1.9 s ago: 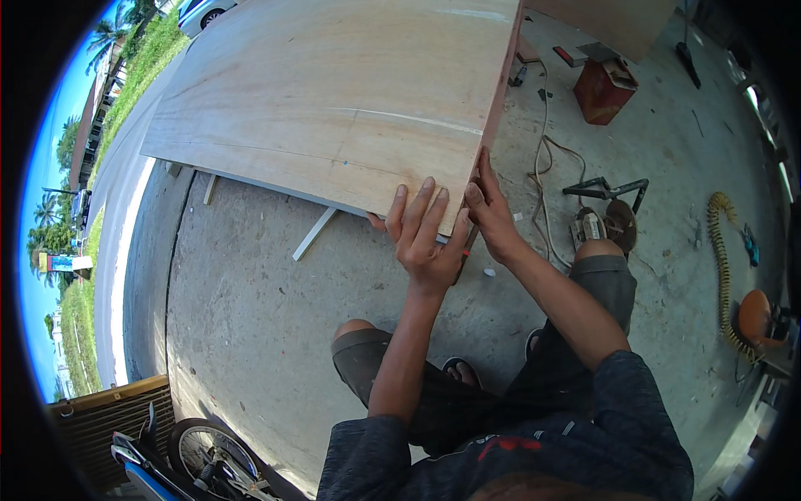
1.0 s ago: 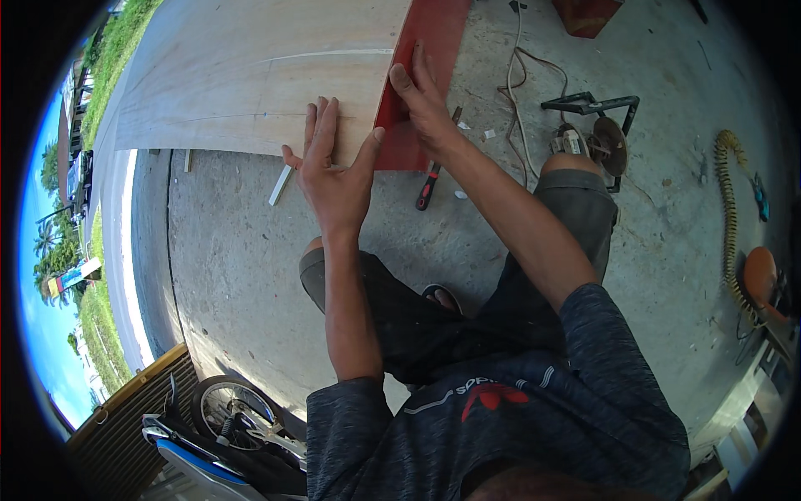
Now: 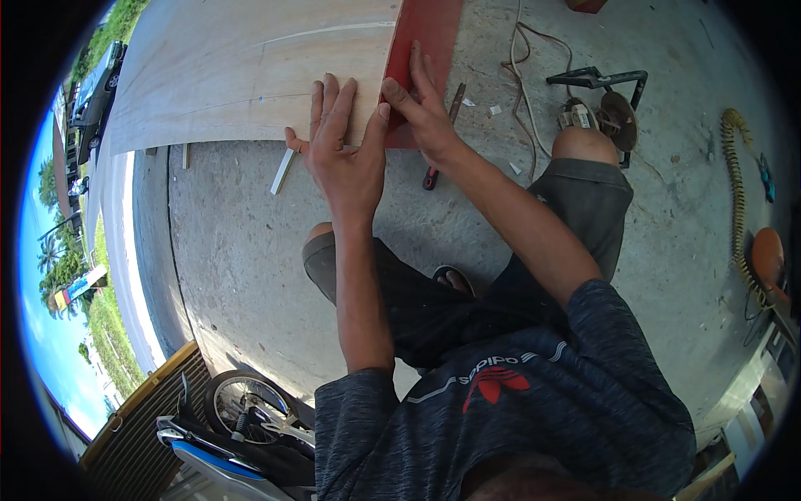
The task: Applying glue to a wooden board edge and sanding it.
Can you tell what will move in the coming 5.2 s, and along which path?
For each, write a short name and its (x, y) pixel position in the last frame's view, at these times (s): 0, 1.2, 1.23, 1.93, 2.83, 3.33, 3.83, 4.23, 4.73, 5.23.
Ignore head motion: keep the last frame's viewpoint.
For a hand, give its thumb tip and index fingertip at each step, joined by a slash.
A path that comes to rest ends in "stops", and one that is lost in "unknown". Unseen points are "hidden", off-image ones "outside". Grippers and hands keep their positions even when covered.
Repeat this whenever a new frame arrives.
left hand: (388, 111)/(354, 83) (390, 127)/(349, 101) (390, 126)/(350, 100) (393, 124)/(354, 93) (405, 133)/(368, 99) (404, 129)/(373, 89) (405, 130)/(381, 94) (401, 129)/(377, 96) (393, 128)/(366, 99) (393, 130)/(368, 102)
right hand: (386, 82)/(415, 48) (398, 55)/(411, 43) (400, 55)/(412, 41) (397, 80)/(413, 52) (414, 84)/(424, 50) (407, 98)/(428, 49) (414, 88)/(425, 51) (400, 96)/(420, 58) (390, 101)/(417, 60) (395, 94)/(416, 57)

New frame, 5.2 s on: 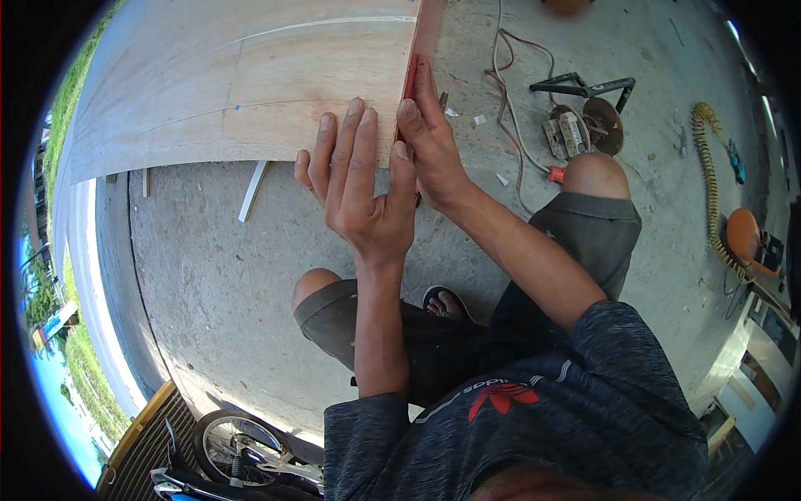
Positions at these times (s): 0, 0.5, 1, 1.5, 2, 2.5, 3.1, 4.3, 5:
small white glue bottle: (454, 188) (454, 188) (454, 188) (454, 188) (454, 188) (454, 188) (454, 188) (446, 192) (467, 210)
left hand: (399, 148)/(371, 114) (401, 144)/(374, 109) (396, 133)/(365, 98) (384, 125)/(330, 83) (399, 110)/(323, 69) (407, 107)/(335, 58) (406, 114)/(341, 70) (411, 118)/(359, 81) (414, 111)/(358, 72)
right hand: (403, 106)/(411, 64) (411, 91)/(415, 58) (418, 70)/(413, 52) (417, 75)/(429, 45) (497, 172)/(502, 158) (484, 178)/(482, 165) (461, 188)/(460, 180) (446, 194)/(446, 187) (464, 211)/(466, 194)

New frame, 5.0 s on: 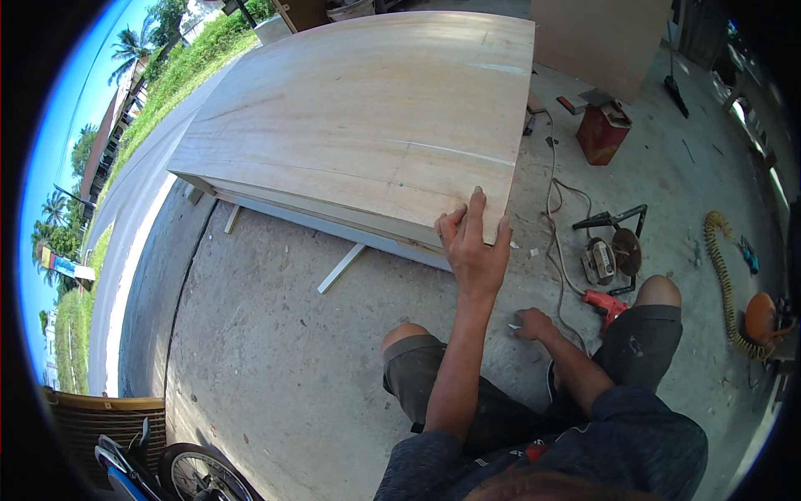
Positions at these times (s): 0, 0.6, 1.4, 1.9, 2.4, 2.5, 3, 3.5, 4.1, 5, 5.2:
left hand: (504, 223)/(479, 189) (499, 225)/(477, 193) (492, 227)/(473, 193) (494, 230)/(477, 196) (493, 228)/(474, 195) (496, 228)/(475, 195) (500, 228)/(480, 197) (497, 231)/(476, 200) (498, 238)/(480, 212) stops
right hand: (512, 329)/(514, 317) (505, 213)/(505, 196) (502, 205)/(499, 189) (506, 194)/(507, 185) (506, 198)/(505, 184) (504, 201)/(505, 186) (503, 197)/(507, 182) (503, 196)/(508, 182) (502, 210)/(507, 192) (505, 197)/(503, 185) (506, 208)/(505, 192)

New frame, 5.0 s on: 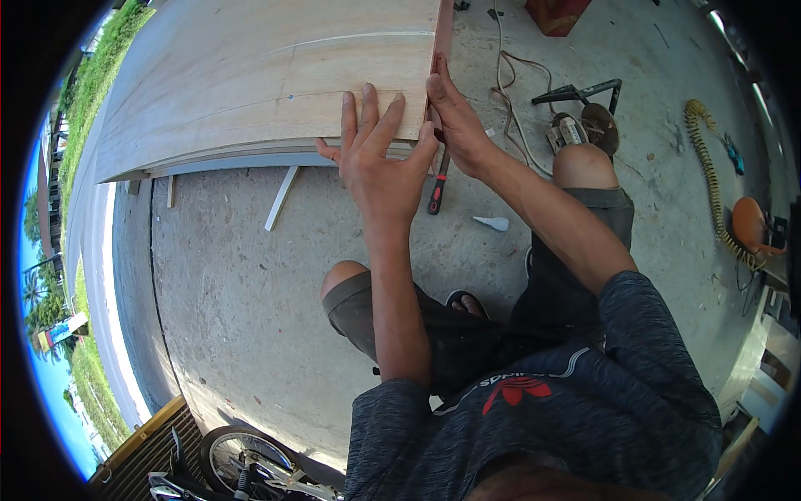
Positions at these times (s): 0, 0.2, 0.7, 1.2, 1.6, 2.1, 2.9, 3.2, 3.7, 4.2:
right hand: (431, 77)/(432, 64) (432, 90)/(436, 71) (429, 99)/(436, 70) (422, 120)/(435, 83) (423, 114)/(435, 73) (431, 88)/(431, 59) (433, 42)/(430, 34) (431, 47)/(435, 36) (422, 79)/(429, 45) (428, 84)/(432, 61)

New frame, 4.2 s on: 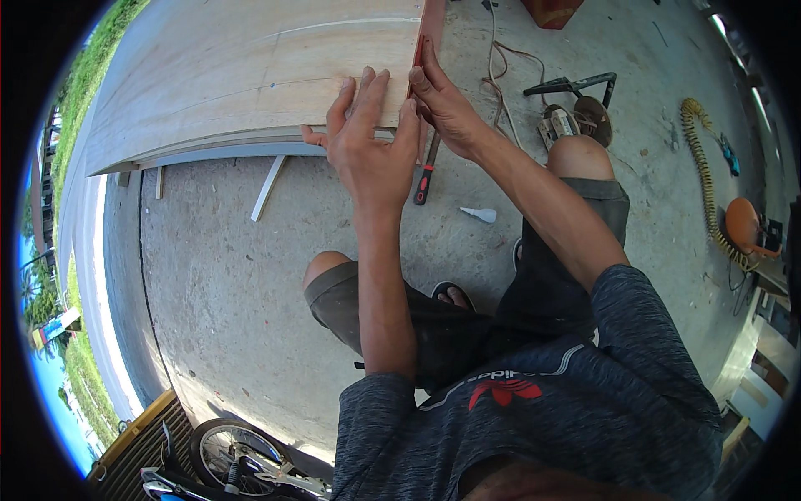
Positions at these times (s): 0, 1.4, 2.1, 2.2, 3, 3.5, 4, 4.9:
left hand: (411, 107)/(389, 77) (426, 122)/(401, 82) (415, 121)/(383, 97) (415, 122)/(385, 98) (411, 119)/(392, 99) (412, 121)/(396, 101) (399, 117)/(386, 99) (376, 172)/(342, 147)
right hand: (413, 72)/(420, 49) (426, 92)/(428, 61) (410, 97)/(433, 57) (412, 96)/(438, 55) (410, 94)/(424, 55) (413, 81)/(419, 50) (406, 62)/(418, 39) (535, 260)/(527, 239)

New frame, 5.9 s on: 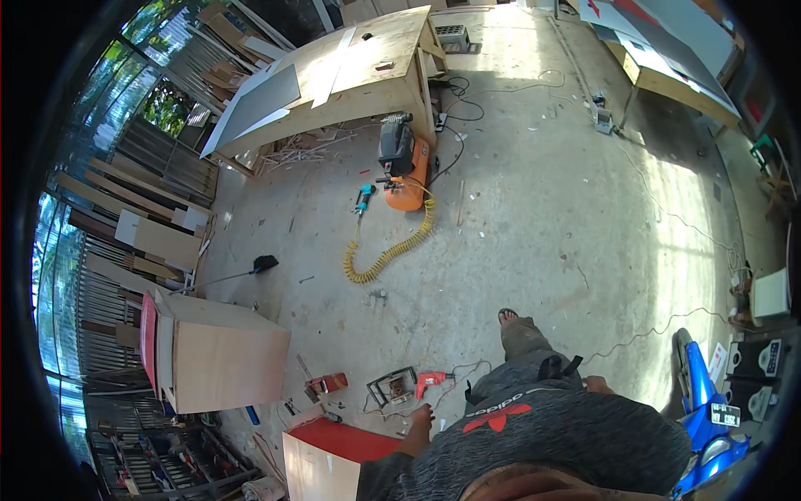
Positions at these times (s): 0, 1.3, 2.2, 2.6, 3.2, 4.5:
brown sandpaper block: (384, 65) (384, 65) (381, 93) (443, 152) (419, 258) (376, 475)
left hand: (429, 403)/(432, 406) (483, 231)/(486, 240) (531, 202)/(534, 210) (544, 242)/(546, 246) (555, 305)/(556, 303) (408, 450)/(410, 466)
right hand: (580, 385)/(580, 386) (401, 82)/(396, 74) (385, 107)/(375, 106) (439, 171)/(444, 170) (423, 270)/(429, 260) (384, 457)/(375, 458)

